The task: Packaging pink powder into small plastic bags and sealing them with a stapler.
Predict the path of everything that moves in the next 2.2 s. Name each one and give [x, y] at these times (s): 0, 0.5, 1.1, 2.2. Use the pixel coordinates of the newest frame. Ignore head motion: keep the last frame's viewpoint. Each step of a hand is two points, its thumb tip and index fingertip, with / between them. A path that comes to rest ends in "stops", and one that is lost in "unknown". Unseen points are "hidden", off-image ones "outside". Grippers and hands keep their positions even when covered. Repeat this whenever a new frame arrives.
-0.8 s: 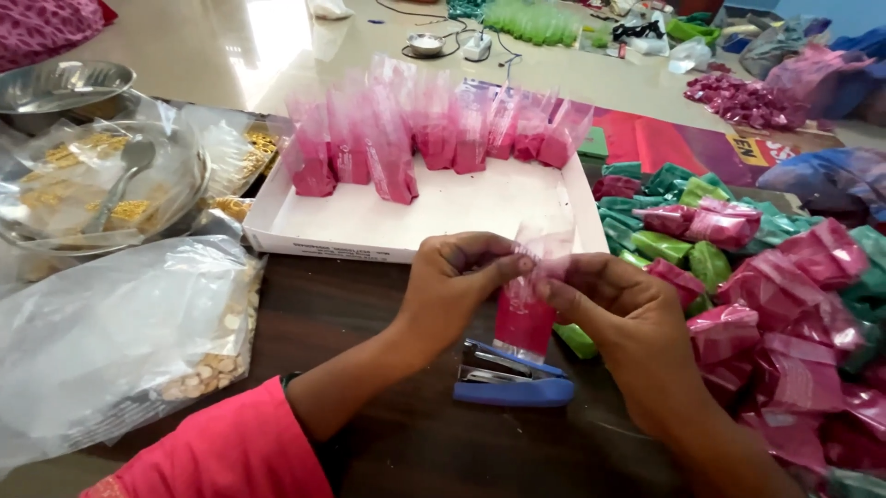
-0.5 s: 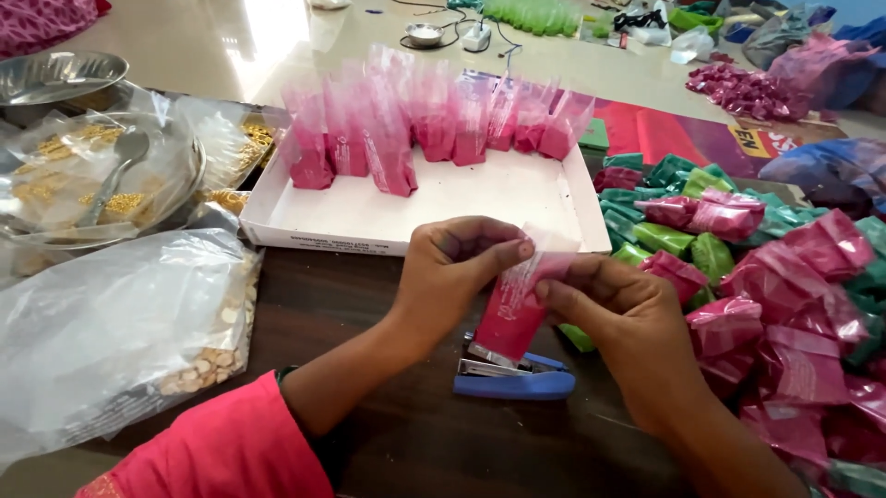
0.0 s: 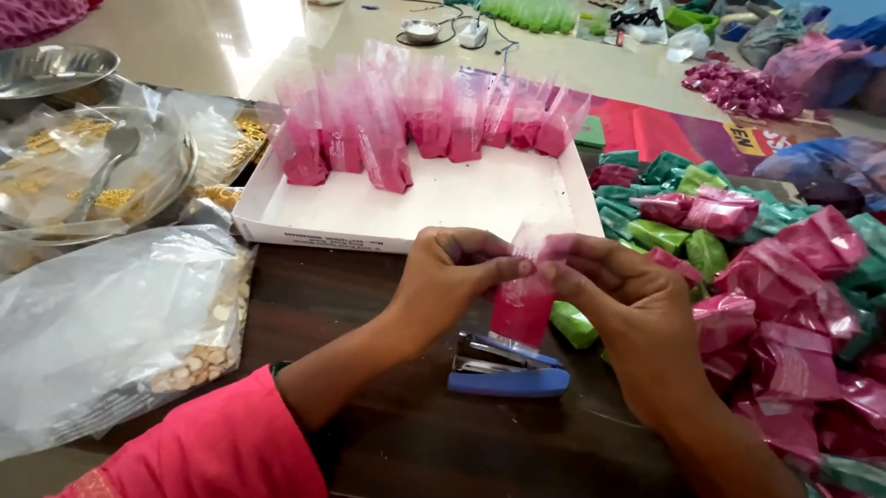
left hand: [521, 267]/[521, 267] [519, 259]/[521, 253] [521, 265]/[522, 256] [520, 257]/[529, 242]

